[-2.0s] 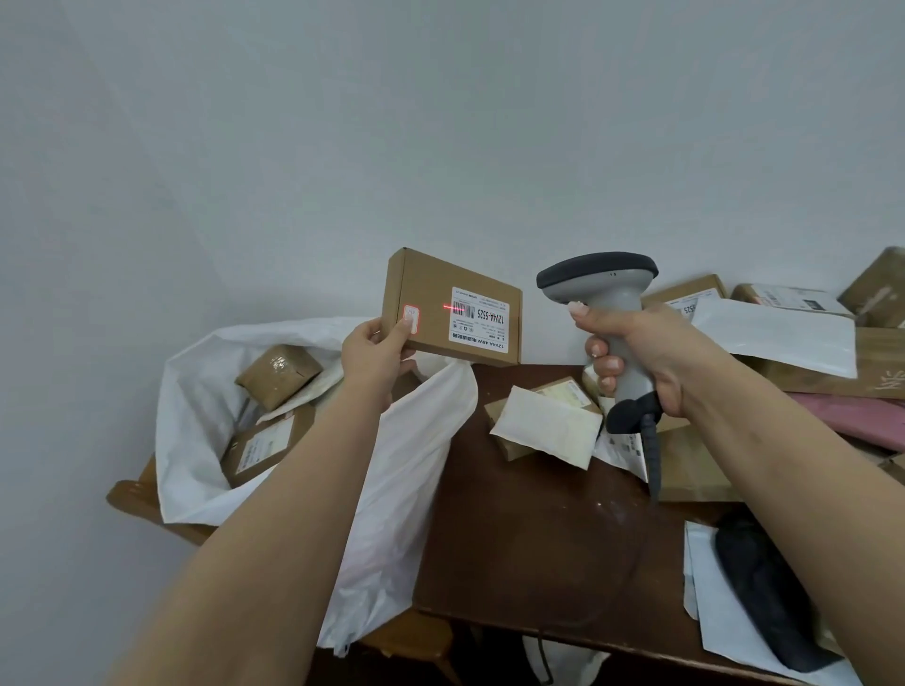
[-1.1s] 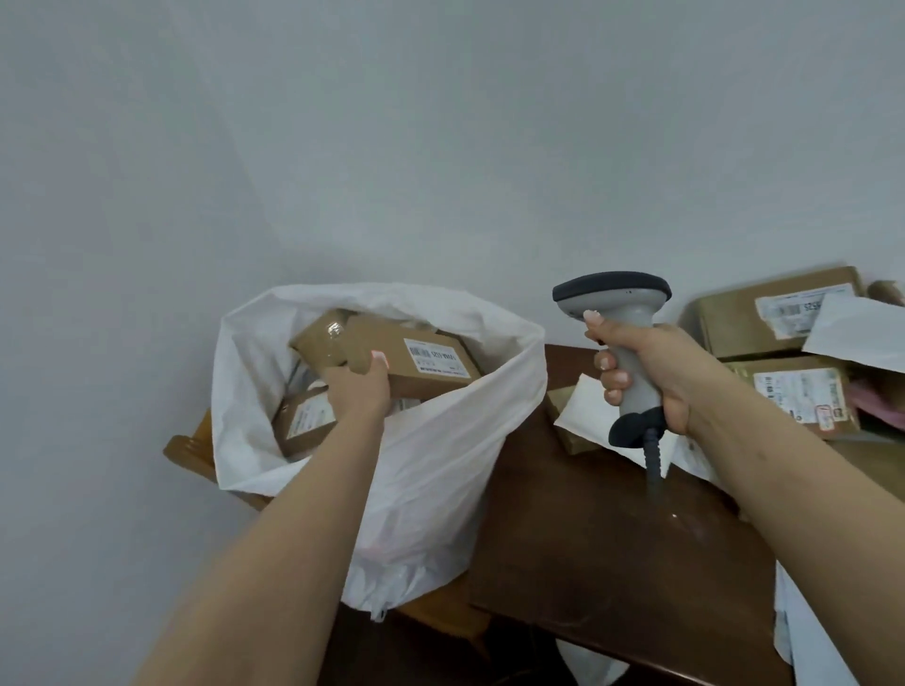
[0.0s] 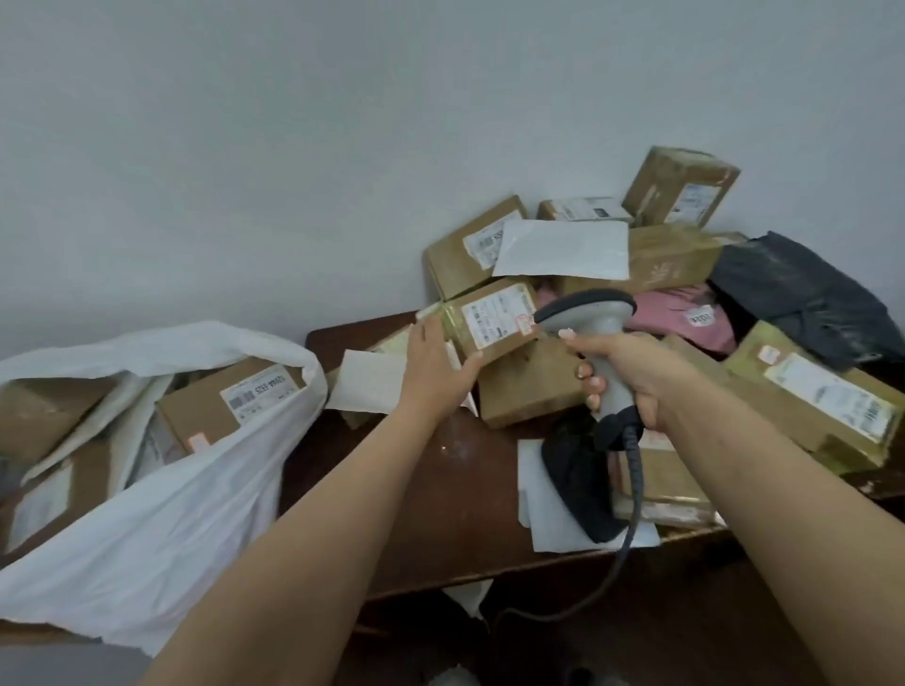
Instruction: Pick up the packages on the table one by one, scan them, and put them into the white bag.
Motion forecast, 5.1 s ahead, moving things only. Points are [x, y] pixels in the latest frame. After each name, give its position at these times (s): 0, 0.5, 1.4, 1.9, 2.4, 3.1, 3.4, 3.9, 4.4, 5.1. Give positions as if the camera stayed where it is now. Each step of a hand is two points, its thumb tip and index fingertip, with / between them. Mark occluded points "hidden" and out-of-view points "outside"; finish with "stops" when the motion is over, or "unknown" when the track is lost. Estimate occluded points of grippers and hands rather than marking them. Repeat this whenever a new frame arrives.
gray handheld barcode scanner: [597, 344] [773, 394] [690, 375] [545, 361] [388, 302] [338, 296] [319, 311] [361, 336] [363, 370] [434, 364]
small cardboard box with red-printed tape: [662, 478] [702, 455] [598, 420] [494, 444] [278, 390] [226, 388] [199, 393] [70, 530] stops
left hand: [477, 354]/[441, 315] [683, 448]/[606, 386] [533, 430]/[571, 421] [468, 467]/[468, 436] [277, 413]/[241, 397] [225, 411]/[185, 398] [181, 421]/[142, 417] [170, 421]/[118, 438] [157, 510]/[167, 506] [337, 400]/[321, 386]
right hand: [553, 336]/[562, 350] [733, 402]/[742, 417] [653, 377]/[669, 390] [507, 387]/[517, 383] [340, 312]/[365, 321] [279, 309]/[316, 315] [257, 322]/[295, 328] [311, 341]/[335, 350] [315, 378]/[337, 384] [386, 372]/[401, 380]

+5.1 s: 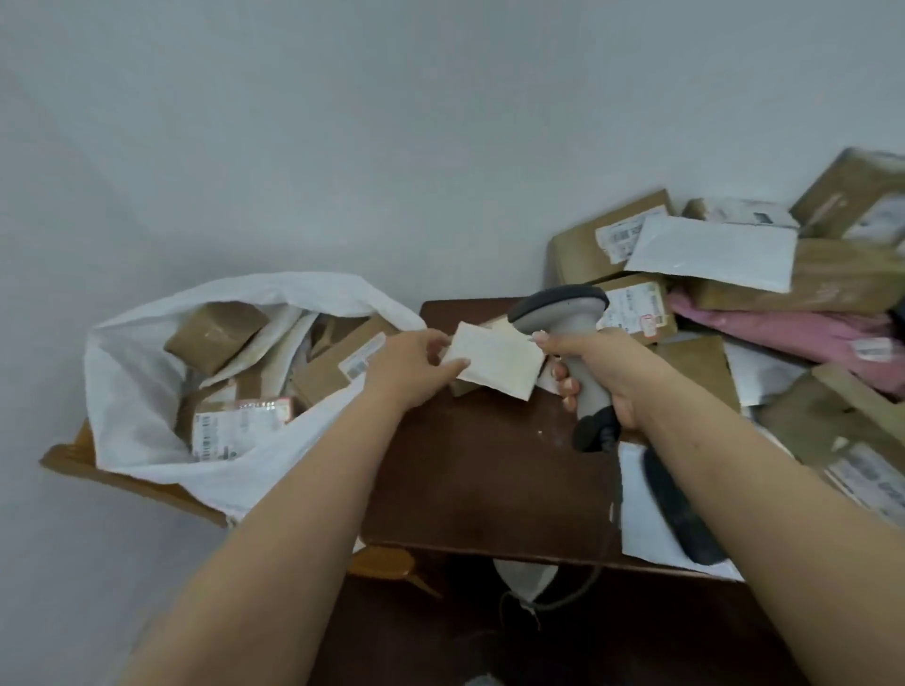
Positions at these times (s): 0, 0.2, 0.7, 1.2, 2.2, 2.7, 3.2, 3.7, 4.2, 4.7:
gray handheld barcode scanner: [573, 339] [736, 357] outside outside [556, 305] [496, 308] [437, 319] [690, 336] outside outside
long white padded mailer: [714, 252] [714, 252] [718, 251] [690, 188] [420, 302] [365, 311] [246, 355] [309, 369] stops
flat brown box with white label: [841, 438] [841, 438] [841, 438] [841, 438] [841, 438] [841, 438] [841, 438] [841, 438] [898, 458] [882, 474]
left hand: [467, 359]/[452, 345] [604, 367]/[586, 343] [707, 315]/[702, 296] [666, 211]/[662, 169] [385, 295]/[379, 286] [334, 308]/[333, 299] [226, 362]/[192, 352] [522, 313]/[511, 284] [835, 407]/[841, 355] [813, 405]/[848, 389]
right hand: [527, 339]/[536, 350] [681, 351]/[690, 362] [889, 332]/[900, 347] [853, 275]/[857, 289] [530, 343]/[541, 335] [468, 343]/[480, 337] [409, 343]/[425, 340] [651, 350]/[673, 365] outside outside

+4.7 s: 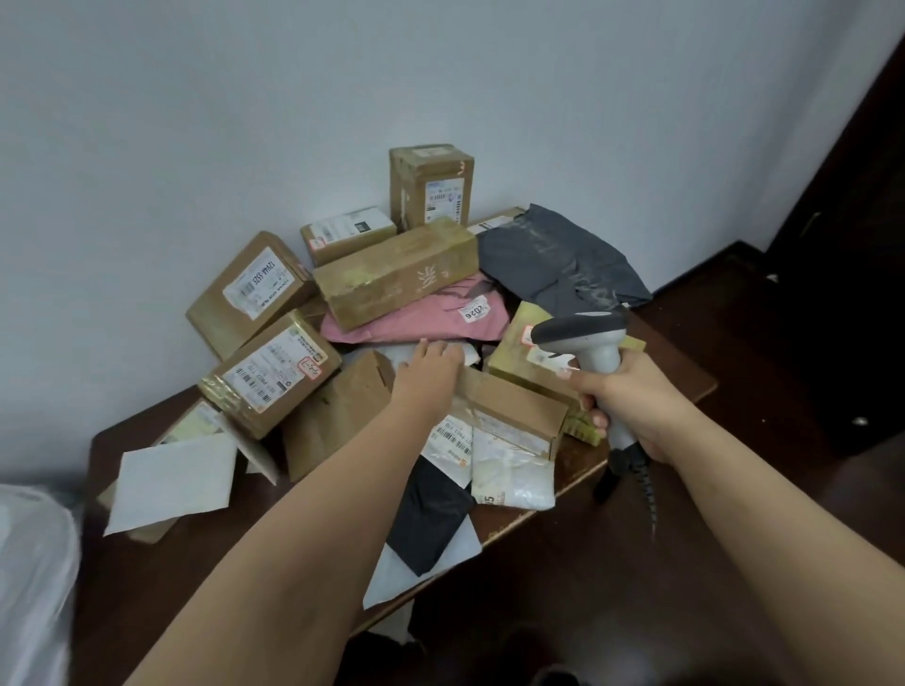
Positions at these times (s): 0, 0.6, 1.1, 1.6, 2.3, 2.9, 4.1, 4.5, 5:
gray handheld barcode scanner: [594, 361] [357, 332] [80, 444] outside outside [363, 376] [652, 362] [510, 305] [240, 345]
flat brown box with white label: [506, 410] [232, 401] outside outside outside outside stops
large box wrapped in yellow tape: [552, 361] [552, 361] [552, 361] [552, 361] [552, 361] [552, 361] [546, 361] [390, 340] [36, 374]
left hand: [437, 386]/[456, 359] [176, 404]/[168, 391] outside outside outside [253, 394]/[229, 352] [493, 346]/[482, 351] [338, 300]/[318, 306] [106, 370]/[59, 353]
right hand: [557, 371]/[579, 383] [328, 350]/[347, 363] [65, 489]/[94, 489] outside outside [333, 397]/[355, 407] [618, 365]/[624, 385] [474, 326]/[488, 333] [184, 372]/[225, 355]

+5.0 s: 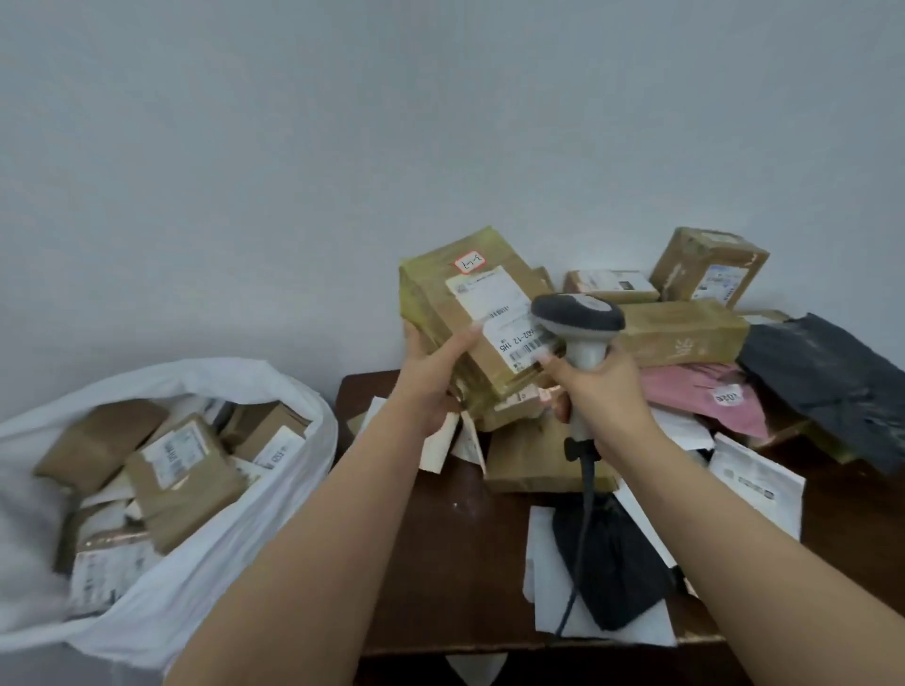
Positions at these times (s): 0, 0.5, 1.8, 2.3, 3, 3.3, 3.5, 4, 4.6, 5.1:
gray handheld barcode scanner: [581, 347] [455, 317] [332, 356] [281, 365] [264, 282] [279, 314] [270, 325] [266, 360] [277, 307] [275, 337]
large white woven bag: [163, 509] [163, 509] [163, 509] [163, 509] [173, 468] [178, 494] [185, 491] [217, 512] [221, 478] [227, 489]
large box wrapped in yellow tape: [478, 317] [266, 302] [76, 383] [112, 445] [172, 344] [212, 381] stops
left hand: [484, 330]/[439, 308] [287, 315]/[227, 285] [74, 365]/[25, 370] [67, 408]/[92, 448] [136, 317]/[120, 346] [178, 361]/[168, 398] [79, 424]/[55, 450] outside outside outside
right hand: [540, 351]/[557, 350] [419, 337]/[436, 342] [301, 376]/[319, 384] [269, 395]/[293, 391] [247, 307]/[259, 293] [255, 337]/[279, 324] [233, 342]/[274, 332] [253, 392]/[275, 374] [254, 341]/[275, 327] [254, 353]/[264, 357]

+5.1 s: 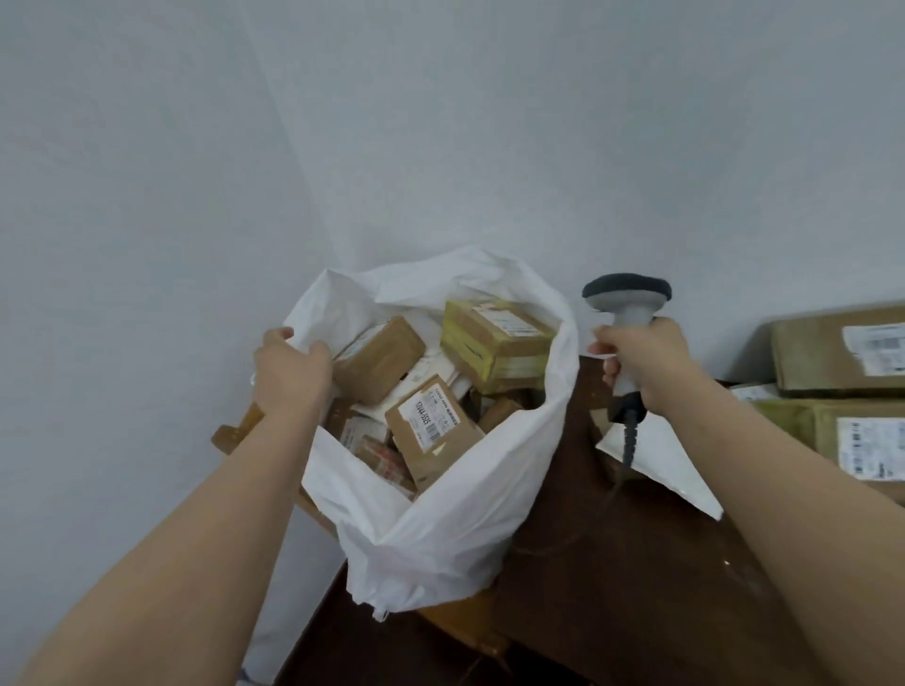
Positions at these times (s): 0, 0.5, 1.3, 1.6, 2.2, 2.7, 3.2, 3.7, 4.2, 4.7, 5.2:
gray handheld barcode scanner: [628, 318] outside outside outside outside outside outside outside outside [779, 404] [876, 470]
large white woven bag: [431, 424] [399, 403] stops
medium brown box with yellowish tape and red sticker: [848, 446] [848, 446] outside [878, 453] [860, 477] [813, 429] [794, 376] [768, 359] [688, 384] [396, 338] [373, 411]
left hand: [313, 343]/[286, 329] [692, 346]/[678, 318] outside [904, 487]/[843, 383] outside/[821, 411] [878, 450]/[788, 429] outside/[836, 416] outside/[843, 412] [789, 429]/[685, 411] [409, 340]/[381, 355] [638, 397]/[621, 372]
right hand: [595, 330]/[606, 338] [895, 480]/[892, 493] outside outside outside outside outside outside outside [728, 401]/[727, 408] [815, 456]/[814, 468]

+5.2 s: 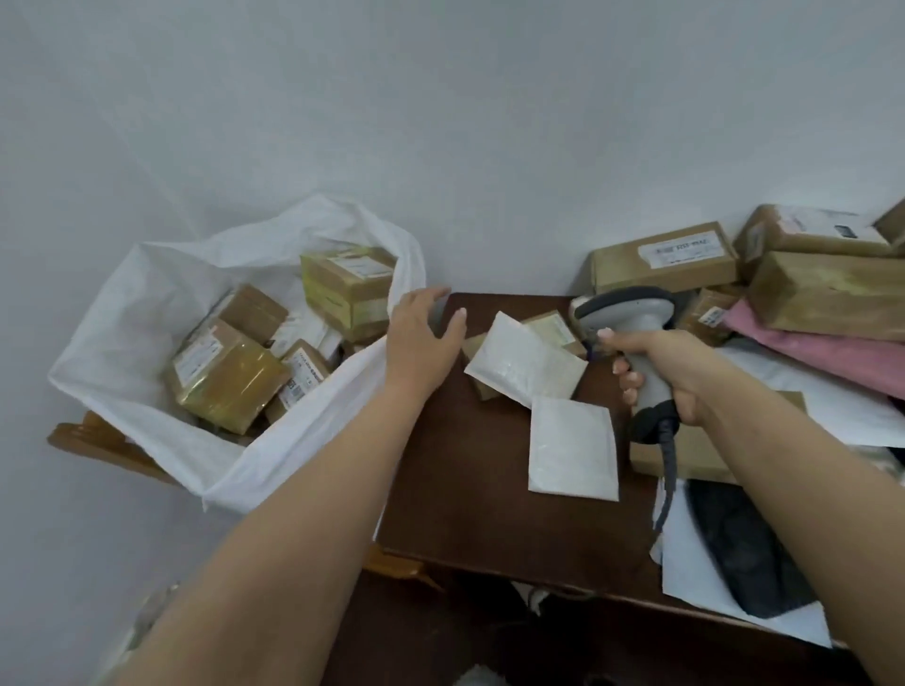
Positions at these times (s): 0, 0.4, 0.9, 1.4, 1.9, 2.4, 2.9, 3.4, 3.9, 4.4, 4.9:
gray handheld barcode scanner: [633, 339] [716, 392] [699, 394] [634, 340] [617, 312] [599, 272] [568, 262] [579, 287] [660, 351] [660, 345] [669, 293]
small white padded envelope with barcodes: [574, 448] [569, 448] [558, 455] [518, 398] [495, 352] [448, 305] [424, 297] [271, 338] [307, 342] stops
small white padded envelope with blacked-out label: [525, 364] [525, 364] [525, 364] [525, 364] [525, 364] [525, 364] [525, 364] [525, 364] [529, 369] [538, 329] [507, 312]
left hand: [459, 313]/[447, 293] [610, 473]/[573, 425] [571, 470]/[558, 465] [487, 386]/[484, 403] [460, 359]/[463, 358] [401, 292]/[412, 292] [366, 286]/[380, 286] [341, 306]/[274, 286] [534, 405]/[534, 353] [506, 345]/[505, 334] [487, 340]/[491, 327]
right hand: [592, 337]/[596, 348] [671, 394]/[682, 405] [660, 400]/[670, 408] [594, 343]/[590, 354] [574, 323]/[581, 333] [560, 310]/[592, 322] [525, 301]/[563, 311] [536, 303]/[553, 313] [624, 358]/[633, 366] [627, 352]/[640, 360] [625, 299]/[642, 310]

